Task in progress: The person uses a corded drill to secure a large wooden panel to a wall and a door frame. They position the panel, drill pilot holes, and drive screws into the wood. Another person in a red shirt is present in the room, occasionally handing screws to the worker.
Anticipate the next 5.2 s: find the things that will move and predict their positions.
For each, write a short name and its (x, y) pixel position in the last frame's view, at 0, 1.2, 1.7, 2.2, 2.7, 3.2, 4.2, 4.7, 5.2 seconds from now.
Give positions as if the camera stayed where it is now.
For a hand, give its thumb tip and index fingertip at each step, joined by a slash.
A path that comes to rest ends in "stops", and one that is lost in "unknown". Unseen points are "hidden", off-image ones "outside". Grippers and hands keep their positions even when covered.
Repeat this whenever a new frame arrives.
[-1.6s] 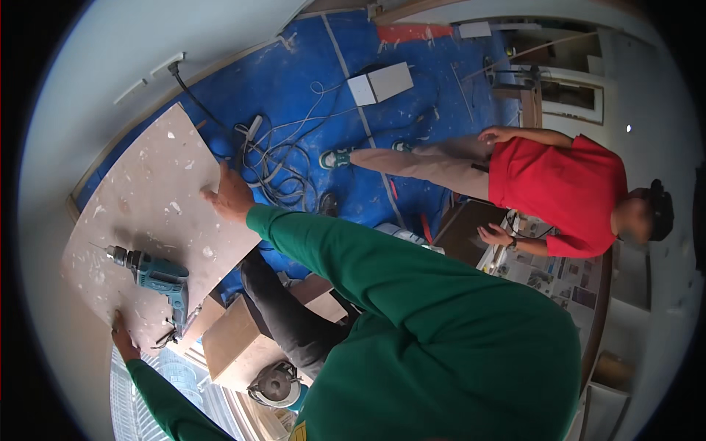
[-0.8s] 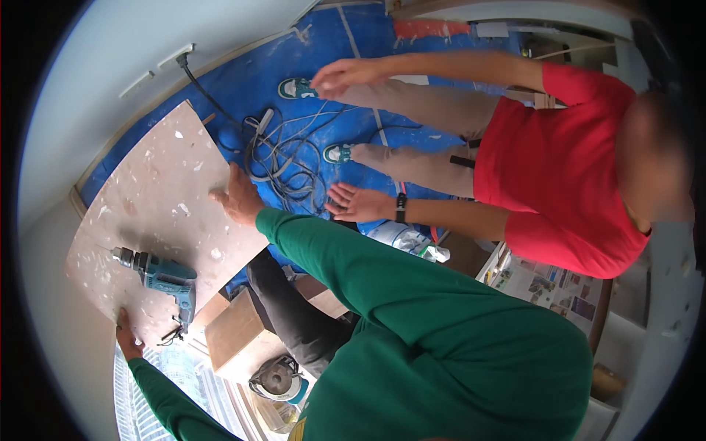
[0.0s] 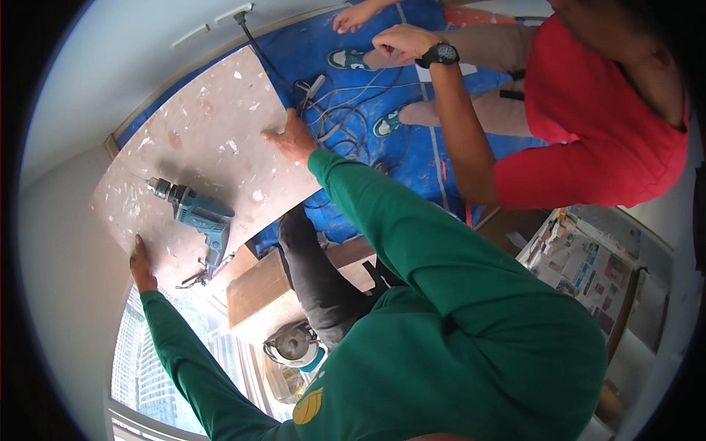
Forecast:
left hand: (138, 237)/(136, 241) (139, 235)/(138, 245) (137, 236)/(139, 248) (138, 238)/(138, 255) (138, 240)/(135, 248) (139, 240)/(137, 256) (140, 239)/(137, 253) (138, 240)/(140, 247) (140, 237)/(148, 241)

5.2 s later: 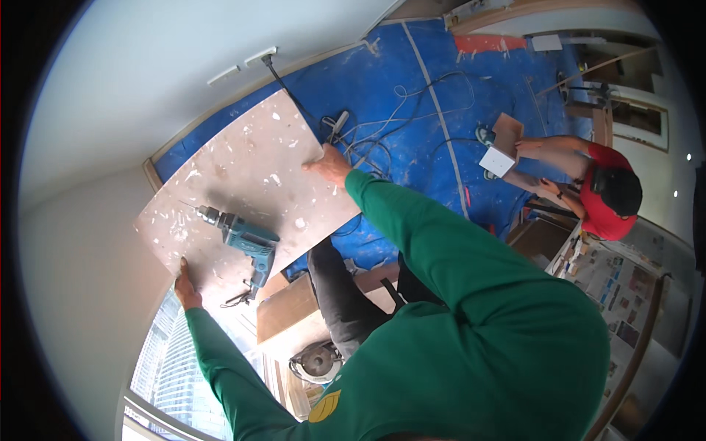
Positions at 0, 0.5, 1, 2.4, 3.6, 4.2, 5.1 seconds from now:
paint-spattered plywood step stool: (245, 196) (250, 196) (254, 198) (233, 132) (263, 113) (261, 119) (278, 114)
teal corded drill: (248, 236) (247, 236) (246, 245) (248, 156) (272, 144) (272, 150) (244, 161)
left hand: (182, 258)/(188, 263) (183, 256)/(189, 264) (181, 250)/(187, 252) (182, 169)/(193, 163) (200, 174)/(208, 178) (192, 181)/(199, 184) (190, 211)/(166, 206)
right hand: (304, 163)/(316, 152) (310, 171)/(324, 160) (315, 172)/(333, 157) (350, 72)/(383, 72) (357, 63)/(371, 63) (360, 67)/(382, 73) (347, 78)/(371, 73)

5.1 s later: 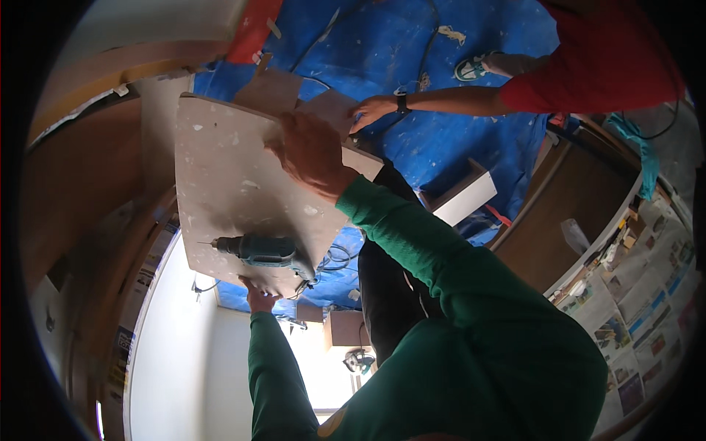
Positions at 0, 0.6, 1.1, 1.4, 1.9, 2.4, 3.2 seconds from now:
paint-spattered plywood step stool: (259, 193) (256, 180) (241, 224) (233, 254) (237, 271) stops
teal corded drill: (265, 249) (275, 229) (280, 220) (278, 217) (275, 219) (270, 214) (283, 183)
left hand: (262, 279)/(245, 281) (282, 291)/(243, 275) (246, 269)/(258, 271) (243, 279)/(252, 275) (398, 328)/(398, 328) (426, 360)/(429, 355) (383, 365)/(381, 357)
right hand: (270, 150)/(284, 122) (278, 119)/(294, 99) (264, 114)/(297, 95) (264, 112)/(290, 80) (311, 235)/(322, 200) (295, 233)/(301, 217) (306, 200)/(302, 159)

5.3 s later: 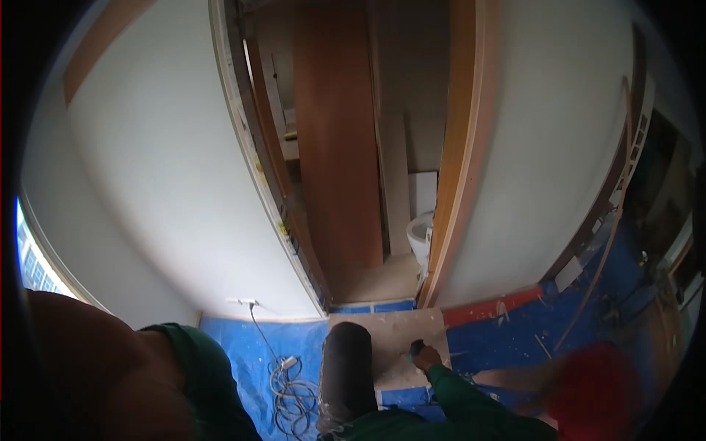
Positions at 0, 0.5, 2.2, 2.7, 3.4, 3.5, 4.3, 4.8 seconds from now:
teal corded drill: (418, 349) (426, 355) hidden (424, 348) (433, 352) (433, 357) (429, 354) (448, 350)
right hand: (411, 353)/(419, 350) (419, 354)/(426, 351) (424, 353)/(435, 355) (419, 345)/(425, 349) (423, 358)/(442, 350) (424, 360)/(443, 353) (422, 359)/(437, 357) (440, 346)/(456, 348)

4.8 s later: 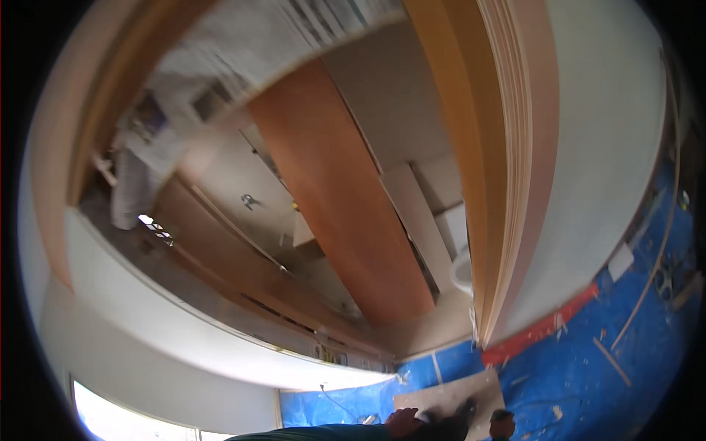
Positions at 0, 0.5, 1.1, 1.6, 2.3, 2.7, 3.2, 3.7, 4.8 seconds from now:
teal corded drill: (501, 418) (516, 438) (569, 406) hidden hidden hidden hidden hidden hidden
left hand: (425, 426)/(421, 411) (194, 36)/(237, 51) outside outside/(231, 1) outside outside outside outside outside
right hand: (493, 417)/(509, 414) (504, 437)/(517, 435) (558, 424)/(575, 416) unknown

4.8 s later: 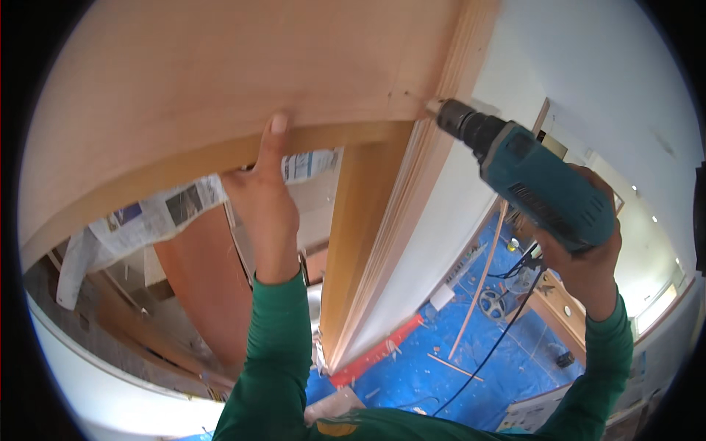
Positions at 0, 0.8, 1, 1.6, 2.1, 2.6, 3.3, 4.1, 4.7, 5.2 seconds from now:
teal corded drill: (543, 185) (539, 181) (541, 175) (539, 174) (538, 173) (540, 170) (542, 167) (535, 163) (525, 154) (528, 157)
left hand: (277, 116)/(242, 110) (270, 116)/(242, 108) (272, 116)/(242, 109) (273, 114)/(242, 107) (274, 113)/(238, 107) (276, 115)/(243, 107) (280, 111)/(243, 105) (283, 111)/(247, 104) (281, 110)/(253, 102) (285, 112)/(255, 101)
right hand: (542, 232)/(572, 163) (546, 230)/(570, 164) (549, 230)/(571, 162) (542, 226)/(566, 159) (545, 221)/(565, 157) (540, 213)/(568, 149) (547, 210)/(565, 148) (541, 203)/(560, 142) (529, 193)/(547, 132) (528, 193)/(548, 134)

